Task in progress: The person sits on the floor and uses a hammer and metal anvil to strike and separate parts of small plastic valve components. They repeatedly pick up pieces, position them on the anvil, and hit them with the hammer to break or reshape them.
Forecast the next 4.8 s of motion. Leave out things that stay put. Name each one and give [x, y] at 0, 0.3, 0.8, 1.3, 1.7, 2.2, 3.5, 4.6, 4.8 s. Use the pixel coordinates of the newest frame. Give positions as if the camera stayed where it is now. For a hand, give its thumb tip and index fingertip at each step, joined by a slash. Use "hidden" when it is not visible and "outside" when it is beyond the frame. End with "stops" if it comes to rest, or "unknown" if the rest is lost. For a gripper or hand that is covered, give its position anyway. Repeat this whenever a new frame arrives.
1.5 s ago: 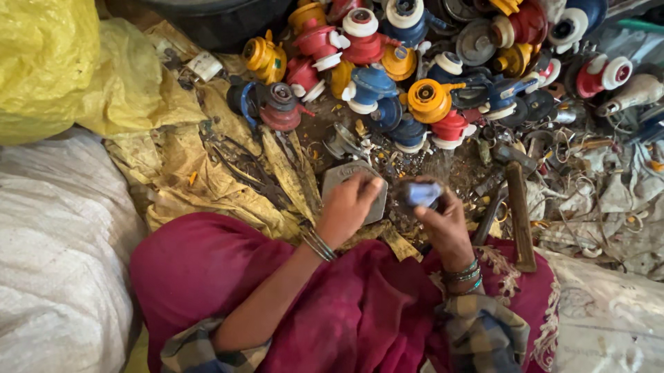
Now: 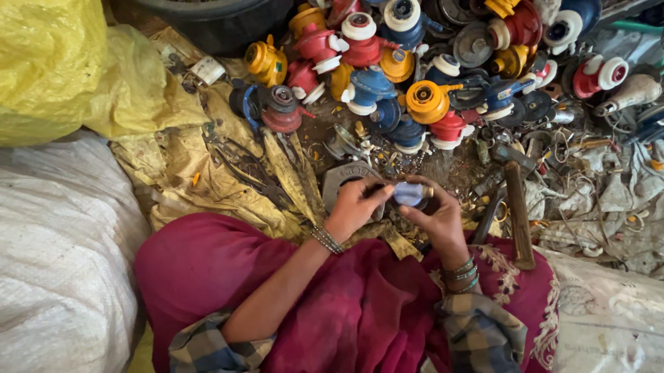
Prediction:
small dark valve with a lavender-blue cap: [409, 194] [405, 196] [410, 196] [402, 199] [368, 188] [328, 180] [325, 172] stops
long curved metal blade with a black handle: [493, 206] [493, 206] [493, 206] [493, 206] [493, 206] hidden [384, 209] [370, 177] [362, 206]
left hand: [391, 188]/[394, 190] [386, 186]/[387, 194] [389, 186]/[383, 189] [375, 178]/[382, 193] [379, 198]/[373, 176] [332, 195]/[330, 169] [332, 184]/[322, 160] stops
right hand: [402, 210]/[409, 180] [396, 213]/[404, 180] [421, 196]/[407, 180] [405, 203]/[401, 192] [404, 237]/[401, 189] [472, 181]/[503, 182] [392, 278]/[394, 276] [385, 262]/[403, 248] [376, 251]/[392, 247]

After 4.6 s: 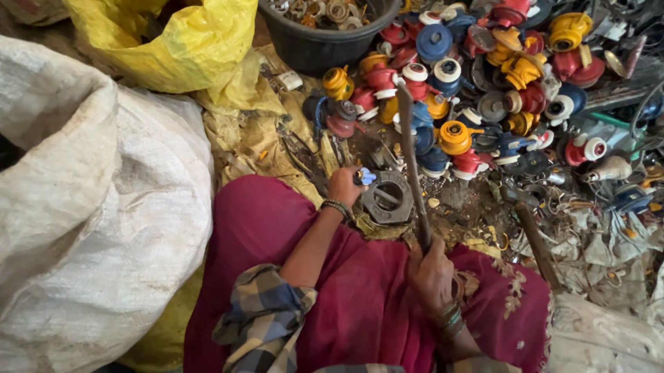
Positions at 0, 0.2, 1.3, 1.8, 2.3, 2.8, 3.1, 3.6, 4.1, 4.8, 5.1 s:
small dark valve with a lavender-blue cap: [362, 178] [360, 177] [365, 177] [368, 181] [371, 177] [370, 186] [376, 186] [379, 182] [376, 188] [362, 191] [360, 191]
long curved metal blade with a black handle: [413, 171] [396, 202] [393, 208] [434, 172] [392, 199] [438, 176] [396, 202] [408, 189] [393, 197] [410, 178] [389, 199]
left hand: [367, 187]/[361, 167] [366, 189]/[360, 169] [369, 188]/[368, 168] [368, 187]/[361, 162] [368, 186]/[363, 174] [362, 194]/[353, 186] [375, 190]/[357, 188] [376, 181]/[360, 193] [380, 204]/[379, 166] [358, 201]/[351, 187] [355, 201]/[352, 185]
right hand: [413, 246]/[427, 238] [400, 246]/[413, 245] [397, 243]/[409, 245] [426, 241]/[432, 245] [402, 243]/[412, 248] [429, 245]/[430, 248] [405, 248]/[413, 251] [408, 243]/[412, 245] [397, 245]/[403, 250] [411, 250]/[419, 248] [400, 248]/[410, 247]

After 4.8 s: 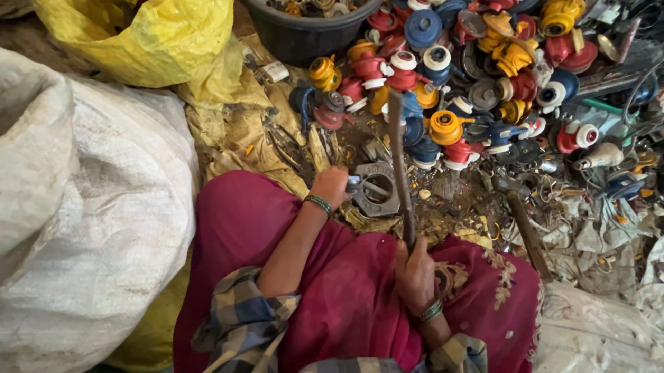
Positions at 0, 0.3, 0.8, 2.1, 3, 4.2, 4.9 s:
small dark valve with a lavender-blue cap: [353, 183] [351, 183] [352, 186] [352, 183] [350, 184] [372, 172] [380, 190]
long curved metal blade with a black handle: [400, 171] [380, 193] [390, 200] [397, 236] [435, 185] [450, 201] [443, 190]
left hand: [349, 194]/[342, 179] [346, 194]/[342, 177] [341, 187]/[343, 173] [339, 183]/[341, 172] [338, 182]/[340, 173] [376, 178]/[383, 162] [382, 169]/[387, 181]
right hand: [401, 245]/[409, 243] [390, 243]/[400, 242] [398, 250]/[406, 253] [391, 262]/[400, 261] [415, 265]/[422, 264] [431, 244]/[423, 252] [389, 202]/[404, 181]

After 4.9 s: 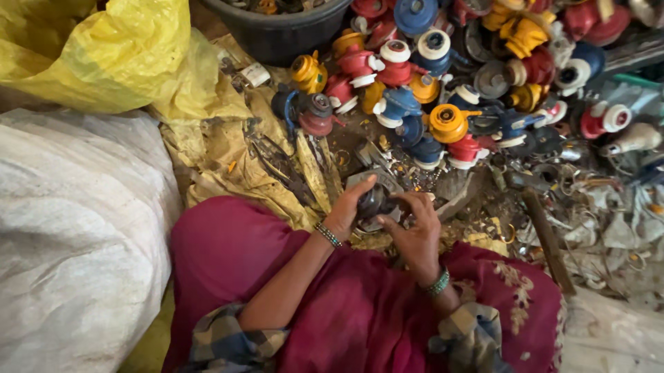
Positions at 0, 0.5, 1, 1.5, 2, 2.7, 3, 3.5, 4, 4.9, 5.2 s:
small dark valve with a lavender-blue cap: [371, 201] [369, 210] [371, 209] [373, 215] [379, 211] [384, 212] stops
left hand: [371, 178]/[379, 190] [366, 186]/[372, 198] [371, 191]/[374, 199] [387, 206]/[374, 204] [383, 206]/[371, 205] [392, 217]/[378, 206] [392, 217]/[377, 206] [388, 217]/[376, 210] [382, 211]/[373, 211] stops
right hand: [379, 218]/[394, 194] [390, 223]/[400, 194] [384, 223]/[391, 200] [394, 215]/[385, 216] [398, 222]/[393, 206] [396, 223]/[390, 210] [393, 224]/[391, 204] [404, 225]/[394, 210] [398, 227]/[394, 207] stops

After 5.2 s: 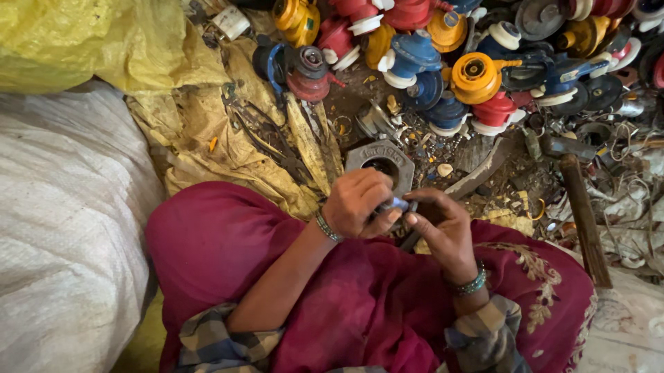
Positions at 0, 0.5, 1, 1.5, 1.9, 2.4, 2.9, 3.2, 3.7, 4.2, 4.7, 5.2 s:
small dark valve with a lavender-blue cap: [396, 206] [395, 206] [400, 200] [430, 187] [440, 212] [440, 209] [435, 212] [439, 209] [419, 216] [441, 209] [437, 210] [423, 204]
left hand: [399, 209]/[384, 200] [401, 214]/[384, 202] [398, 202]/[383, 194] [413, 189]/[415, 173] [421, 211]/[429, 191] [419, 206]/[428, 186] [425, 204]/[427, 188] [425, 214]/[433, 189] [419, 193]/[408, 172] [426, 213]/[431, 187] [425, 210]/[427, 186] [416, 189]/[415, 182]
right hand: [408, 217]/[409, 196] [423, 215]/[413, 197] [410, 212]/[417, 184] [458, 184]/[434, 177] [467, 183]/[422, 203] [470, 180]/[434, 187] [461, 179]/[426, 189] [461, 179]/[427, 188] [438, 188]/[418, 190] [460, 177]/[425, 200] [459, 179]/[424, 189] [457, 183]/[438, 169]

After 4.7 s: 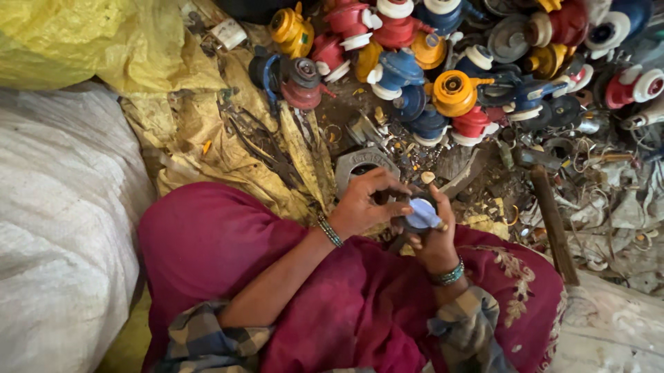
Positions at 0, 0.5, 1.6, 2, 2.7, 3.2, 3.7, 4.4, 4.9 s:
small dark valve with a lavender-blue cap: [420, 213] [407, 209] [346, 170] [337, 166] [340, 155] [341, 156] [337, 151] [339, 145] [329, 135]
long curved metal blade with a black handle: [458, 181] [458, 181] [446, 195] [442, 191] [468, 183] [362, 168] [361, 176] [452, 169] [444, 173]
left hand: [409, 213]/[411, 191] [400, 195]/[399, 189] [348, 186]/[350, 156] [353, 179]/[331, 145] [347, 170]/[335, 133] [347, 171]/[335, 142] [344, 168]/[336, 137] [346, 162]/[339, 127] [326, 126]/[330, 114]
right hand: [439, 185]/[408, 195] [437, 189]/[419, 177] [424, 191]/[437, 184] [409, 200]/[440, 196] [430, 216]/[433, 209] [372, 209]/[384, 196] [374, 217]/[391, 195] [423, 205]/[437, 200] [372, 181]/[387, 160]

